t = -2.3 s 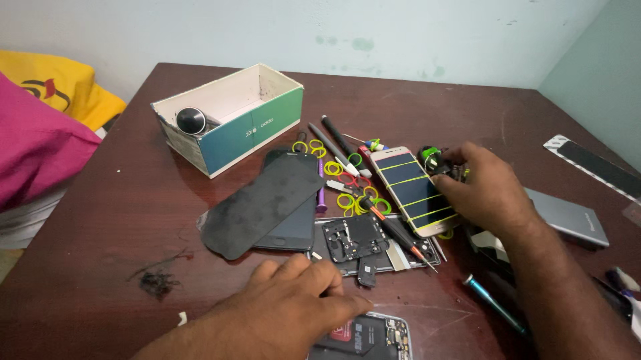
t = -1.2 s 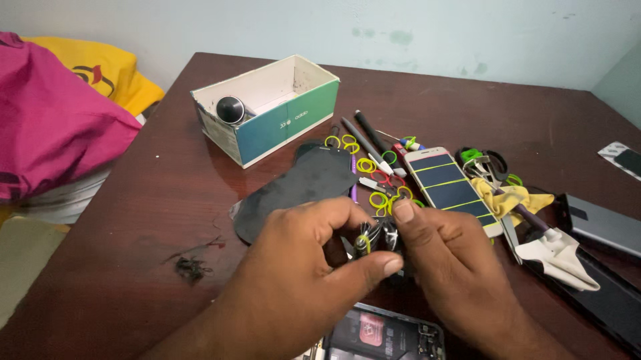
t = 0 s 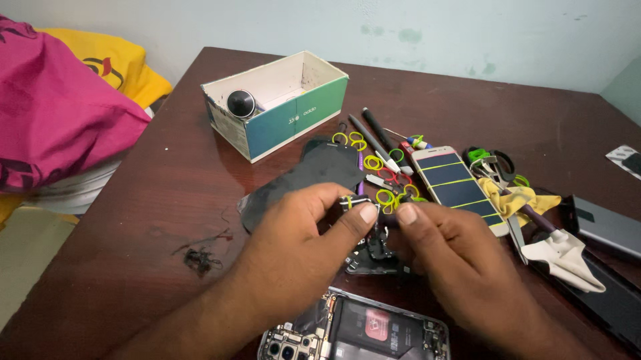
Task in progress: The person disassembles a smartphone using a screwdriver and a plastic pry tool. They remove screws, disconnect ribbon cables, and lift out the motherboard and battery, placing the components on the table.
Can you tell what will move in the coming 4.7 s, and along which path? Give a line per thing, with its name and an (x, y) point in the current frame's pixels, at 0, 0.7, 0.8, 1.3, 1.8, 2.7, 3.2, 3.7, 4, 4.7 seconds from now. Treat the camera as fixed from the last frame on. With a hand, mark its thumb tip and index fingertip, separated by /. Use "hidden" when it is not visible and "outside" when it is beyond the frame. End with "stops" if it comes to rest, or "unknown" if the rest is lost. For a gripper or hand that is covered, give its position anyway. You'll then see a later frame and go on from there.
black keychain bundle with a yellow rubber band: (358, 208) (358, 212) (359, 213) (332, 208) (353, 219) (347, 227) (344, 226) (343, 223) (342, 225) (316, 201)
left hand: (370, 213)/(368, 223) (372, 216)/(369, 225) (371, 220)/(368, 226) (348, 205)/(347, 205) (367, 222)/(360, 213) (351, 217)/(344, 215) (351, 212)/(345, 212) (348, 217)/(340, 210) (348, 216)/(342, 209) (333, 192)/(322, 190)
right hand: (406, 220)/(406, 242) (394, 233)/(390, 236) (389, 236)/(393, 241) (392, 239)/(389, 231) (385, 254)/(396, 271) (370, 270)/(376, 242) (375, 262)/(373, 244) (380, 259)/(370, 247) (384, 263)/(385, 250) (393, 244)/(400, 239)

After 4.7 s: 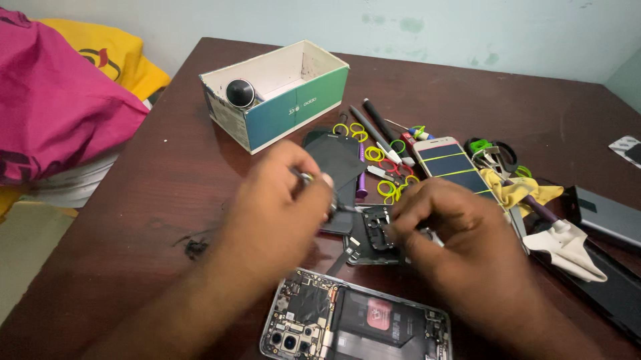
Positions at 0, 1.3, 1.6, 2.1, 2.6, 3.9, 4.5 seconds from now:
opened smartphone with exposed battery and circuit boards: (356, 322) (356, 322) (356, 322) (356, 322) (356, 322) (361, 332) (381, 280)
black keychain bundle with a yellow rubber band: (316, 190) (345, 223) (343, 223) (344, 224) (344, 220) (304, 242) hidden
ejector pin with a black handle: hidden hidden hidden hidden hidden (447, 177) (460, 166)
left hand: (333, 180)/(322, 177) (379, 231)/(367, 230) (371, 238)/(367, 236) (372, 236)/(369, 232) (374, 225)/(367, 228) (364, 317)/(373, 300) (410, 335)/(414, 217)
right hand: (394, 233)/(401, 227) (392, 217)/(389, 236) (397, 223)/(399, 222) (394, 211)/(391, 245) (402, 216)/(395, 216) (447, 183)/(458, 172) (479, 174)/(475, 163)

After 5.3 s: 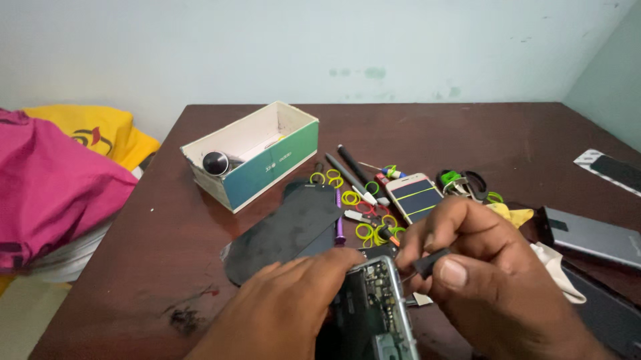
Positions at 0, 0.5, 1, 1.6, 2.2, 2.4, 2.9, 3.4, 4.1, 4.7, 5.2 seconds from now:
opened smartphone with exposed battery and circuit boards: (320, 325) (323, 321) (328, 317) (338, 317) (338, 324) (334, 319) (335, 324) (331, 326) (332, 330) (323, 334) (319, 335)
ejector pin with a black handle: (429, 263) (419, 252) (418, 253) (406, 239) (405, 239) (405, 240) (404, 236) (397, 239) hidden hidden hidden
left hand: (332, 304)/(351, 259) (333, 304)/(343, 262) (332, 302)/(344, 260) (328, 300)/(335, 263) (344, 303)/(339, 269) (347, 326)/(333, 274) (352, 338)/(338, 259) (355, 337)/(338, 269) (381, 355)/(342, 271) outside/(341, 270) outside/(339, 266)
right hand: (445, 262)/(438, 246) (439, 250)/(432, 238) (431, 256)/(429, 238) (420, 239)/(402, 236) (415, 236)/(403, 231) (414, 239)/(402, 234) (413, 238)/(402, 229) (404, 238)/(392, 236) (409, 239)/(396, 273) (406, 237)/(390, 271) (403, 238)/(386, 268)

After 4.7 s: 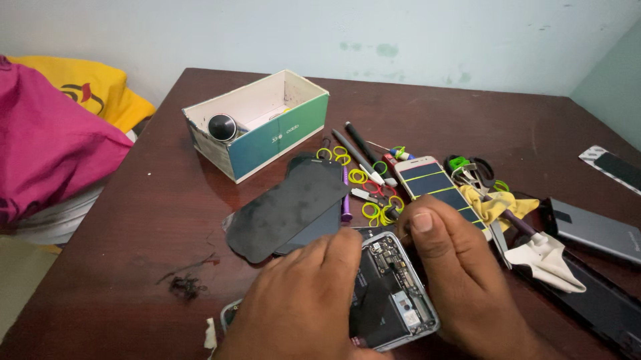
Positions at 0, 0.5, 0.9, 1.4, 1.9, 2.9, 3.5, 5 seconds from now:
opened smartphone with exposed battery and circuit boards: (333, 305) (330, 306) (324, 304) (333, 301) (351, 301) (338, 314) (330, 305) (323, 307)
ejector pin with a black handle: hidden hidden hidden (401, 229) (424, 224) hidden hidden (418, 214)
left hand: (387, 346)/(351, 245) (384, 342)/(349, 241) (377, 358)/(348, 244) (384, 351)/(353, 225) (388, 318)/(383, 238) (375, 331)/(380, 249) (389, 353)/(372, 245) (384, 354)/(368, 236)
right hand: (424, 214)/(402, 248) (420, 216)/(397, 245) (411, 217)/(392, 248) (419, 222)/(402, 247) (445, 211)/(423, 246) (423, 217)/(402, 242) (415, 215)/(396, 245) (428, 197)/(413, 230)

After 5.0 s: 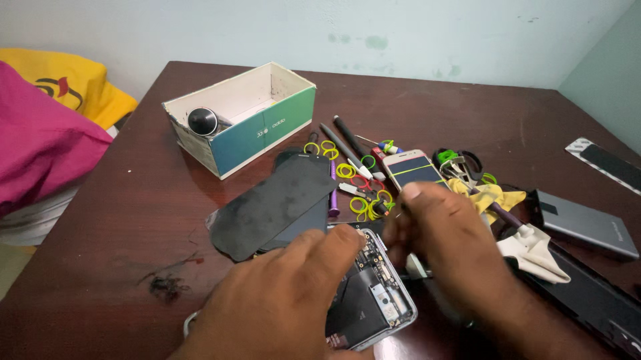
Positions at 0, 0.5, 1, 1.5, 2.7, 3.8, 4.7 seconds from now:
opened smartphone with exposed battery and circuit boards: (306, 305) (301, 312) (311, 317) (301, 319) (341, 359) outside outside
black keychain bundle with a yellow rubber band: (265, 274) (265, 274) (265, 274) (265, 274) (265, 274) (265, 274) (281, 270)
ejector pin with a black handle: (403, 208) hidden hidden hidden hidden (408, 224) (394, 223)
left hand: (368, 350)/(351, 231) outside/(348, 249) (345, 357)/(366, 254) (337, 354)/(348, 262) (395, 346)/(395, 301) (238, 296)/(290, 254) (298, 297)/(311, 271)
right hand: (413, 190)/(398, 225) (392, 252)/(384, 252) (397, 252)/(394, 263) (414, 233)/(406, 233) (383, 247)/(390, 247) (410, 236)/(400, 208) (395, 224)/(392, 207)

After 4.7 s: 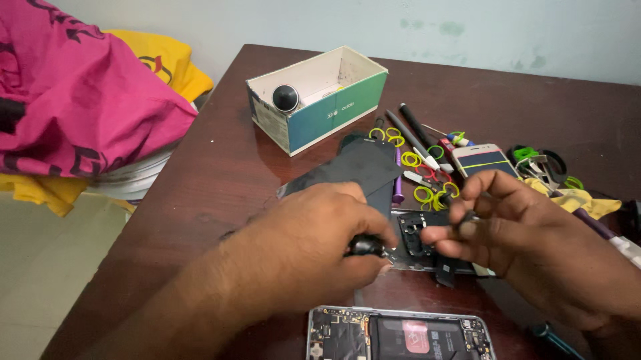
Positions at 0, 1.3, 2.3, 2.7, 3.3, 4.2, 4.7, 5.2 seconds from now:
black keychain bundle with a yellow rubber band: (364, 246) (407, 253) (405, 252) (409, 262) (405, 262) (410, 273) (402, 254) (327, 191)
ejector pin with a black handle: (469, 219) (481, 233) (475, 242) (466, 248) (446, 263) hidden hidden hidden
left hand: (377, 273)/(388, 252) (446, 271)/(435, 251) (445, 263)/(432, 253) (444, 281)/(428, 264) (439, 275)/(424, 255) (422, 292)/(419, 249) (423, 271)/(409, 231) (368, 201)/(349, 200)
right hand: (470, 220)/(466, 202) (494, 235)/(497, 224) (485, 247)/(497, 239) (475, 253)/(490, 246) (457, 259)/(470, 248) (440, 274)/(458, 274) (442, 254)/(436, 245) (470, 243)/(476, 232)

